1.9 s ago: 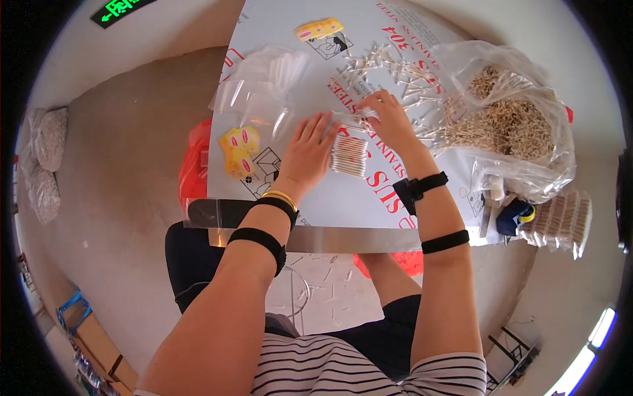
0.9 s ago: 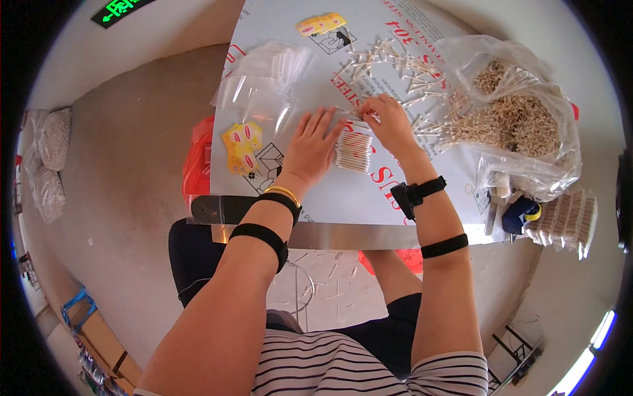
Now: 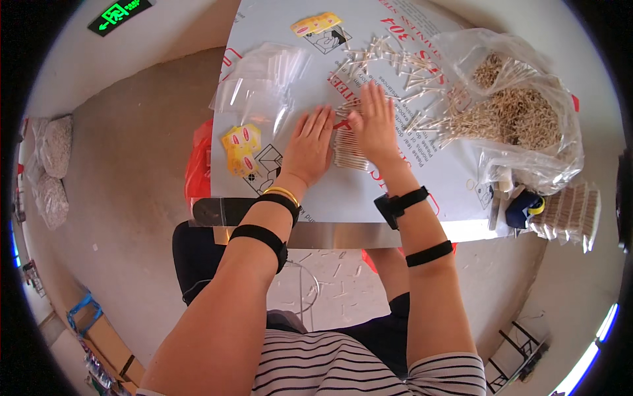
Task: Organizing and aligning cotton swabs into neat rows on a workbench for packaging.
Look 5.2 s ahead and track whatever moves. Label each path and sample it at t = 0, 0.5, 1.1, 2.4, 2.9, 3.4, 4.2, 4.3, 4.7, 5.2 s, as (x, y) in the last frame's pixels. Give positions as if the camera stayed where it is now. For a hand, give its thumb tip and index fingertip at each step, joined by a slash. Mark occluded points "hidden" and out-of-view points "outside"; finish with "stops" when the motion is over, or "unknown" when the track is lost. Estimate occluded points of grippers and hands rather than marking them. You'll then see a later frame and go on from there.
right hand: (346, 113)/(365, 85) (398, 112)/(402, 88) (387, 101)/(387, 89) (407, 95)/(404, 92) (399, 109)/(393, 91) (388, 110)/(382, 91) (378, 125)/(376, 120) (378, 124)/(376, 119) (424, 146)/(424, 143) (451, 264)/(451, 264)

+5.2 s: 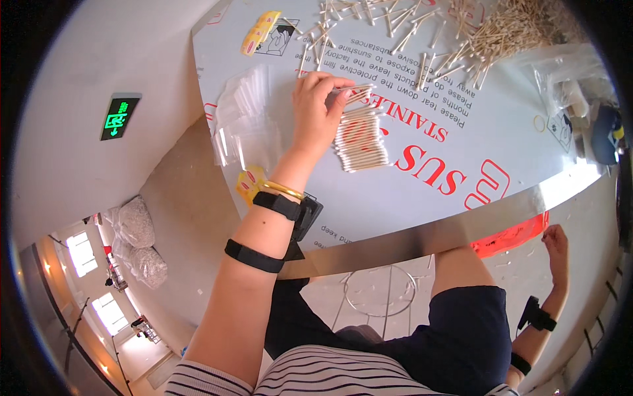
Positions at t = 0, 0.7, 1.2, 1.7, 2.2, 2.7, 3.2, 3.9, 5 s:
left hand: (351, 94)/(350, 87) (355, 98)/(352, 90) (348, 104)/(345, 98) (433, 84)/(417, 69) (391, 74)/(389, 71) (341, 103)/(340, 90) (335, 107)/(331, 89) (328, 89)/(329, 82) (333, 112)/(314, 72)
right hand: (545, 235)/(545, 235) (420, 150)/(400, 124) (491, 170)/(489, 150) (514, 169)/(519, 171) (508, 178)/(512, 178) (457, 149)/(456, 134) (403, 99)/(388, 83) (404, 103)/(387, 84) (383, 90)/(374, 66)

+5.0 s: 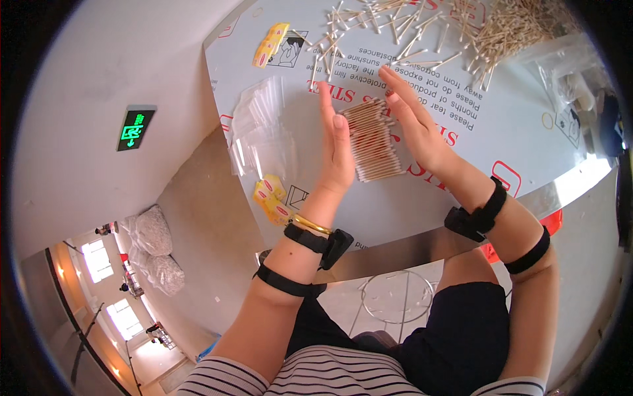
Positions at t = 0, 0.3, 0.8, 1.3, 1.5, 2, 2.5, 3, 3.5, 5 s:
row of aligned cotton swabs: (372, 141) (371, 142) (370, 143) (380, 138) (385, 144) (386, 147) (382, 150) (375, 156) stops
left hand: (342, 121)/(323, 82) (328, 115)/(322, 81) (357, 118)/(334, 81) (397, 136)/(363, 92) (401, 144)/(365, 99) (407, 157)/(365, 106) (412, 173)/(370, 124) (343, 145)/(332, 110) (347, 144)/(336, 108) (331, 110)/(329, 101)
right hand: (390, 96)/(380, 73) (380, 95)/(367, 75) (374, 97)/(359, 77) (422, 83)/(399, 67) (430, 85)/(404, 70) (437, 95)/(408, 80) (433, 97)/(405, 83) (394, 147)/(399, 141) (389, 105)/(394, 101) (408, 101)/(400, 101)

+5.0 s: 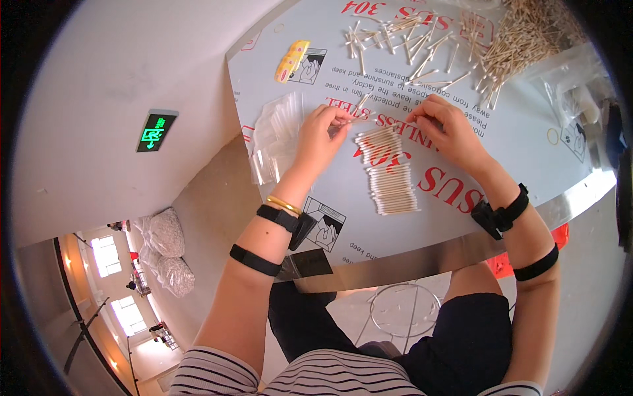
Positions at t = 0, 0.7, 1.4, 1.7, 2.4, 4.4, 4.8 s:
left hand: (349, 126)/(347, 118) (334, 139)/(325, 122) (346, 126)/(339, 126) (352, 116)/(346, 117) (351, 134)/(344, 132) (404, 156)/(365, 111) (394, 160)/(356, 110)
right hand: (420, 120)/(413, 120) (387, 104)/(389, 98) (574, 238)/(574, 229) (572, 234)/(576, 227) (562, 218)/(563, 210) (553, 221)/(554, 213) (555, 219)/(556, 211)

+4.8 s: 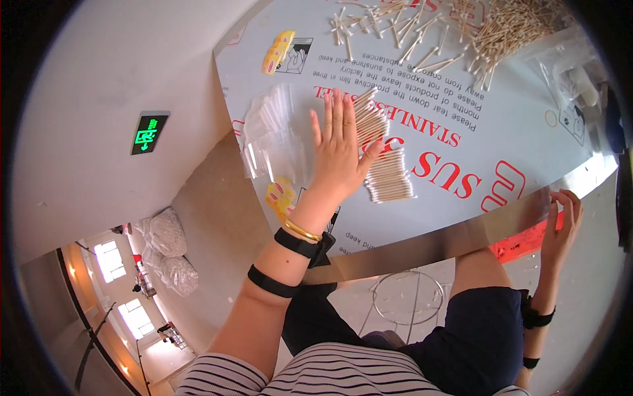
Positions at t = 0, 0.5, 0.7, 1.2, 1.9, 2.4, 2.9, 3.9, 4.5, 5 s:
left hand: (387, 146)/(346, 97) (393, 153)/(356, 102) (383, 153)/(355, 101) (386, 156)/(359, 102) (386, 169)/(368, 114) (354, 154)/(326, 114) unknown
right hand: (556, 203)/(557, 196) (555, 203)/(555, 195) (554, 203)/(554, 195) (553, 203)/(553, 195) (557, 198)/(557, 190) (443, 143)/(435, 115) (373, 145)/(362, 108) (391, 108)/(375, 86) (384, 103)/(367, 82) (380, 105)/(363, 85)

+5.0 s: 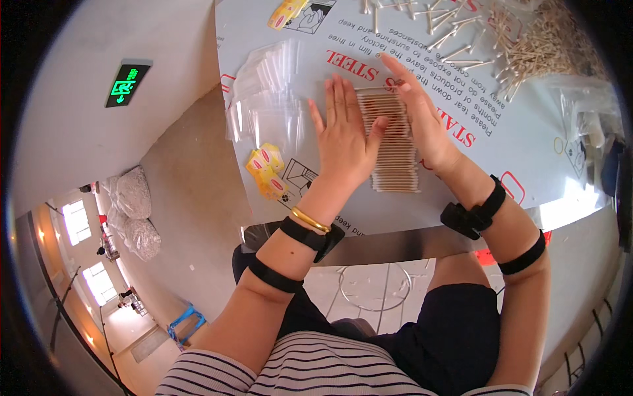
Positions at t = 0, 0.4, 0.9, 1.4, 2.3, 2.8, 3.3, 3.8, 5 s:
right hand: (402, 85)/(384, 61) (476, 91)/(449, 64) (503, 185)/(507, 147) (490, 168)/(496, 133) (336, 227)/(322, 198) (486, 286)/(490, 275) (474, 325)/(474, 324) (546, 303)/(547, 298) outside

